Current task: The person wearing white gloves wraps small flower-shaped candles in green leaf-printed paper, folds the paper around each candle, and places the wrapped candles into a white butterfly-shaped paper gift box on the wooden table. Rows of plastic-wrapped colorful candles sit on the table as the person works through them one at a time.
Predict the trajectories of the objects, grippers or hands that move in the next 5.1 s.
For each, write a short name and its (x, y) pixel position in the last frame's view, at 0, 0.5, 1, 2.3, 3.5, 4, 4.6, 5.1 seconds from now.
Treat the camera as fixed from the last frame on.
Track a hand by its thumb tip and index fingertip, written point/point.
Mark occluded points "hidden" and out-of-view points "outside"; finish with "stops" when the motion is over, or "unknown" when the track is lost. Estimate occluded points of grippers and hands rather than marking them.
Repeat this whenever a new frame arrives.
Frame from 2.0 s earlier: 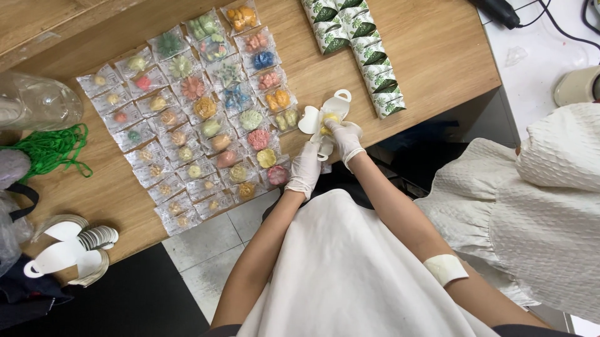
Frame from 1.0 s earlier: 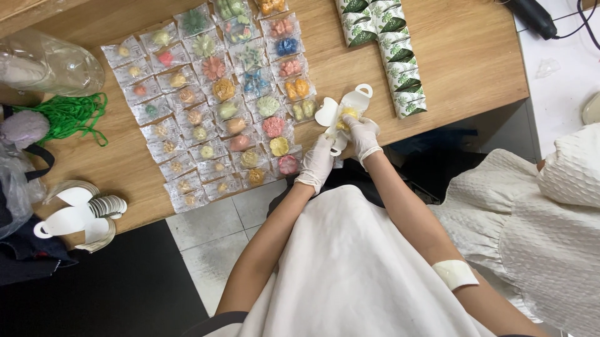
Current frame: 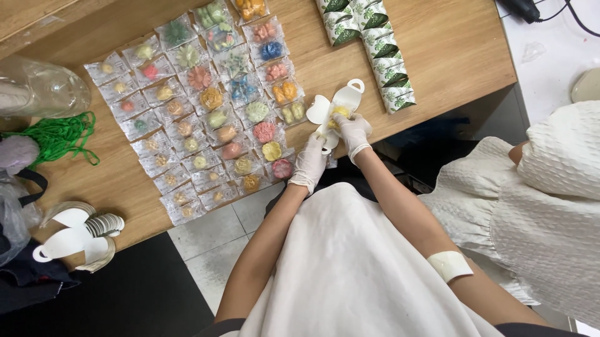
left hand: (325, 148)/(325, 139) (326, 150)/(326, 141) (323, 140)/(305, 126) (331, 118)/(329, 113) (328, 128)/(334, 106) (330, 122)/(337, 105) (334, 123)/(341, 107) (338, 120)/(340, 115)
right hand: (334, 115)/(341, 113) (331, 117)/(350, 113) (348, 103)/(371, 83) (337, 125)/(336, 117) (339, 123)/(339, 117) (339, 121)/(339, 114) (345, 121)/(344, 112) (348, 118)/(350, 109)

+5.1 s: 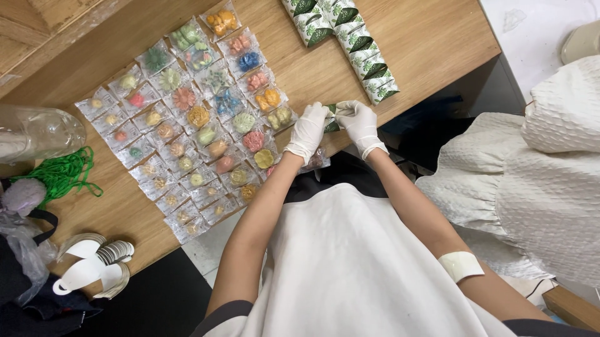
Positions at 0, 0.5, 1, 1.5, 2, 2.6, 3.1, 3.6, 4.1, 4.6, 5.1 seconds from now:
green leaf-printed paper gift box: (331, 118) (332, 117) (331, 117) (331, 109) (327, 114) (328, 116) (330, 115) (332, 114) (328, 114) (321, 71) (323, 61)
left hand: (327, 119)/(328, 114) (324, 119)/(324, 114) (323, 109)/(328, 104) (297, 121)/(296, 115) (322, 122)/(316, 101) (329, 127)/(320, 101) (332, 123)/(323, 97) (334, 118)/(332, 111) (331, 123)/(326, 108) (282, 161)/(272, 149) (272, 183)/(262, 174)
right hand: (336, 116)/(338, 106) (335, 116)/(336, 108) (344, 111)/(332, 96) (339, 113)/(336, 106) (335, 117)/(336, 109) (335, 121)/(335, 112) (338, 113)/(337, 110) (341, 112)/(341, 107) (335, 115)/(334, 100) (328, 69)/(326, 64) (327, 57)/(325, 51)

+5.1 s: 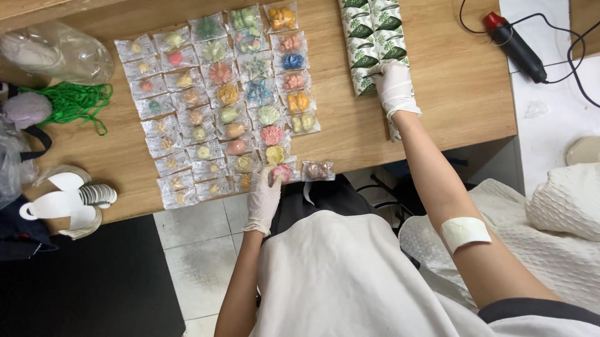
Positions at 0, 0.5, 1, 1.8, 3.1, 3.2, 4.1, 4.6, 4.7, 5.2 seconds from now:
green leaf-printed paper gift box: (60, 203) (60, 203) (85, 203) (156, 133) (349, 140) (350, 140) (345, 140) (346, 144) (346, 144) (347, 153)
plastic-wrapped brownish-pink candle: (318, 170) (318, 170) (318, 170) (318, 170) (395, 154) (376, 147) (351, 135) (346, 142) (348, 140) hidden
left hand: (280, 177)/(273, 166) (223, 184)/(211, 179) (119, 192)/(93, 192) (188, 165)/(184, 157) (339, 167)/(346, 160) (341, 167)/(348, 160) (330, 169)/(334, 166) (333, 160)/(339, 157) (338, 160)/(343, 153) (344, 151)/(342, 145)
right hand: (370, 78)/(369, 72) (367, 91)/(368, 83) (290, 145)/(287, 133) (332, 165)/(338, 145) (387, 156)/(398, 149) (368, 149)/(375, 141) (339, 142)/(365, 131) (360, 129)/(365, 121) (359, 132)/(363, 126) (352, 148)/(350, 142)

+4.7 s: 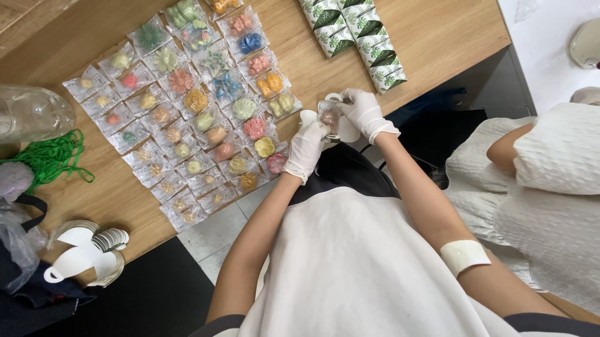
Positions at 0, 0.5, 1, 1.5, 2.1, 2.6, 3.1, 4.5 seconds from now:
green leaf-printed paper gift box: (329, 123) (332, 131) (330, 135) (325, 130) (327, 128) (326, 127) (329, 125) (335, 122)
left hand: (325, 141)/(328, 132) (328, 130)/(325, 125) (329, 131)/(326, 126) (307, 142)/(298, 114) (324, 143)/(324, 112) (321, 139)/(325, 110) (330, 134)/(325, 103) (335, 128)/(330, 120)
right hand: (338, 106)/(341, 98) (336, 125)/(332, 119) (331, 137)/(329, 127) (333, 131)/(330, 123) (333, 132)/(329, 124) (334, 131)/(330, 124) (335, 129)/(331, 122) (341, 120)/(344, 110)

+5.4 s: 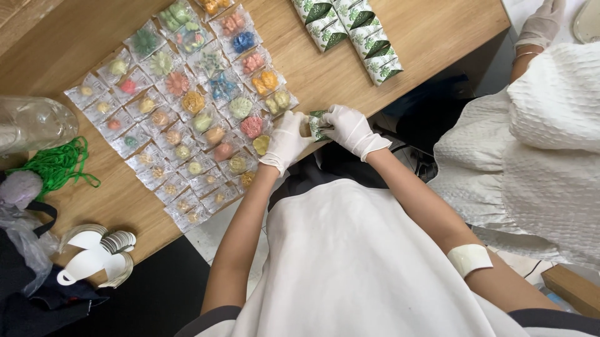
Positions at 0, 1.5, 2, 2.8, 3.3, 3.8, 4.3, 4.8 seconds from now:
green leaf-printed paper gift box: (319, 125) (323, 124) (324, 126) (322, 110) (321, 108) (324, 116) (328, 112) (328, 112)
left hand: (315, 139)/(305, 121) (324, 135)/(319, 116) (324, 138)/(322, 118) (317, 118)/(312, 95) (313, 108)/(311, 96) (304, 104)/(290, 86) (311, 133)/(304, 122) (322, 119)/(315, 99)
right hand: (322, 134)/(324, 126) (328, 136)/(334, 126) (330, 133)/(335, 128) (326, 129)/(329, 121) (323, 124)/(329, 116) (324, 113)/(325, 99) (343, 110)/(340, 100) (338, 120)/(336, 108)

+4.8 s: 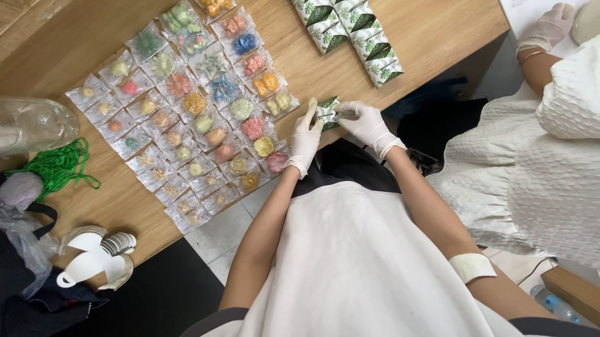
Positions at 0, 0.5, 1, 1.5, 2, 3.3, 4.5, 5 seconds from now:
green leaf-printed paper gift box: (327, 113) (328, 114) (331, 114) (334, 118) (335, 117) (336, 75) (322, 94) hidden
left hand: (321, 120)/(315, 100) (324, 122)/(319, 100) (327, 121)/(327, 112) (324, 122)/(326, 114) (325, 127)/(326, 119) (290, 159)/(279, 143) (163, 230)/(143, 234) (102, 278)/(82, 286)
right hand: (338, 121)/(336, 110) (339, 114)/(338, 107) (340, 114)/(342, 111) (332, 128)/(333, 115) (332, 126)/(338, 114) (343, 73)/(344, 67) (325, 90)/(324, 79) (299, 109)/(291, 94)

